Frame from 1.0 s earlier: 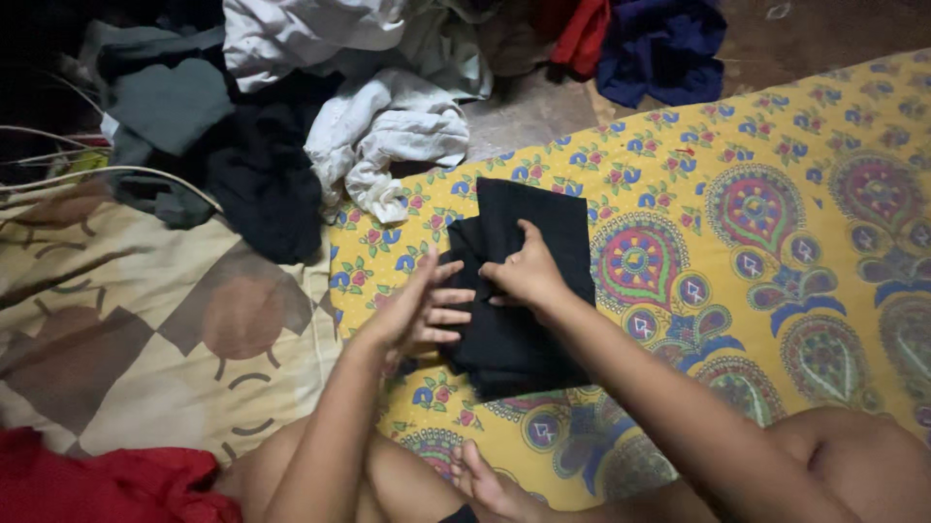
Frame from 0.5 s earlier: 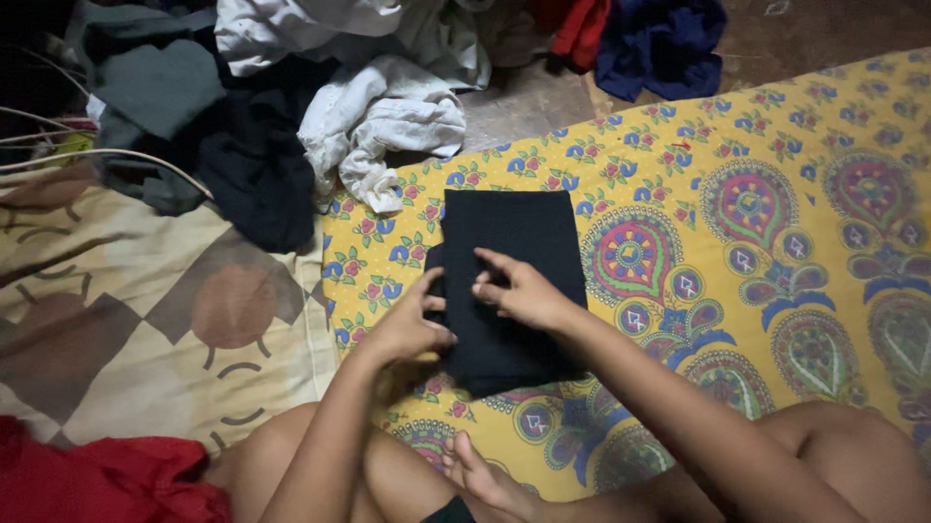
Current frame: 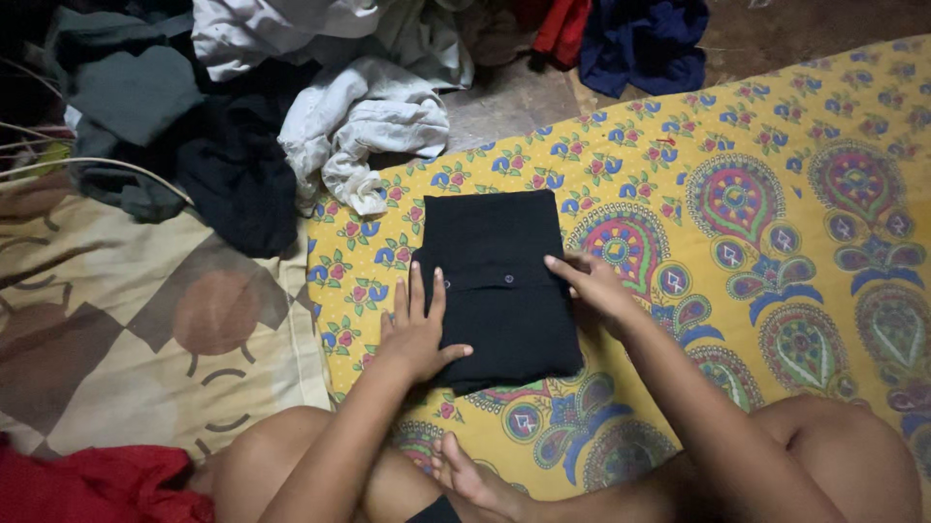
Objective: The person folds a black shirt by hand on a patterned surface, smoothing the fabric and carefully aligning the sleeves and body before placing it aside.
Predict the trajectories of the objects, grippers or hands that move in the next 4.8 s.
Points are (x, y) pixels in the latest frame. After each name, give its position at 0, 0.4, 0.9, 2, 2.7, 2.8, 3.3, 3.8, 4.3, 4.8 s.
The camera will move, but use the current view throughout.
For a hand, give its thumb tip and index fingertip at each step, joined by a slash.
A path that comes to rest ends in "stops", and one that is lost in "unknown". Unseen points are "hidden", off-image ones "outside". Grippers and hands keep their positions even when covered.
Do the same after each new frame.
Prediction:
black collared shirt: (499, 291) (516, 270) (537, 275) stops
left hand: (471, 354)/(437, 269) (475, 246)/(460, 240) (452, 232)/(454, 236) (562, 274)/(551, 274) (588, 228)/(567, 241) (598, 220)/(575, 237) (566, 208)/(557, 206) (558, 210)/(563, 212) (556, 213)/(551, 208) (557, 209)/(557, 206)
right hand: (549, 264)/(565, 258) (540, 277)/(544, 244) (554, 345)/(533, 301) (572, 241)/(602, 251) (606, 273)/(595, 253) (609, 259)/(597, 256) (623, 254)/(613, 256) (611, 214)/(609, 220) (604, 227)/(602, 235) (617, 212)/(616, 221)

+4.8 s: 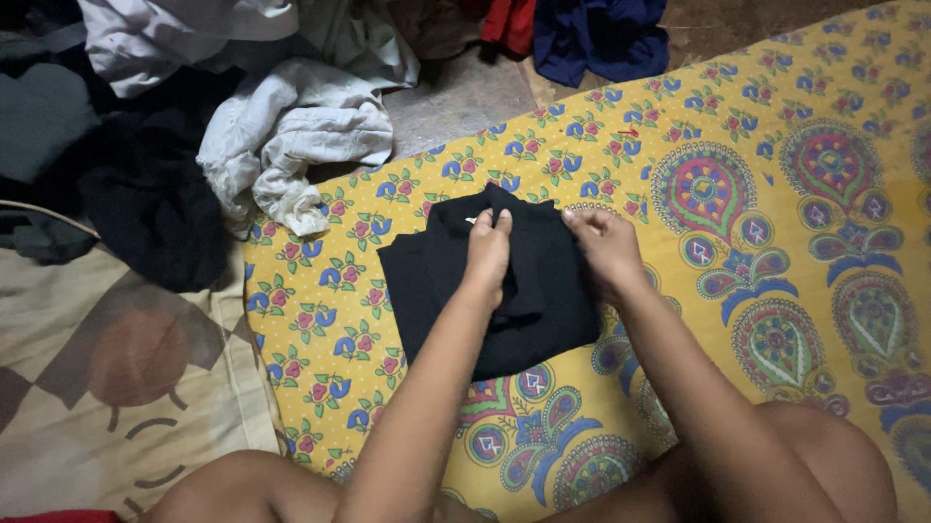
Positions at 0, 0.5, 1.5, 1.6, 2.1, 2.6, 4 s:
black collared shirt: (492, 285) (498, 281) (496, 293) (496, 293) (532, 281) (929, 222) outside
left hand: (506, 212)/(509, 208) (420, 247)/(412, 228) (433, 317)/(370, 307) (433, 318)/(380, 303) (467, 270)/(452, 243) (857, 149)/(879, 110) (609, 185)/(596, 118)
right hand: (566, 214)/(566, 223) (574, 205)/(578, 212) (622, 239)/(602, 266) (571, 256)/(577, 275) (593, 258)/(594, 258) outside (883, 277)/outside

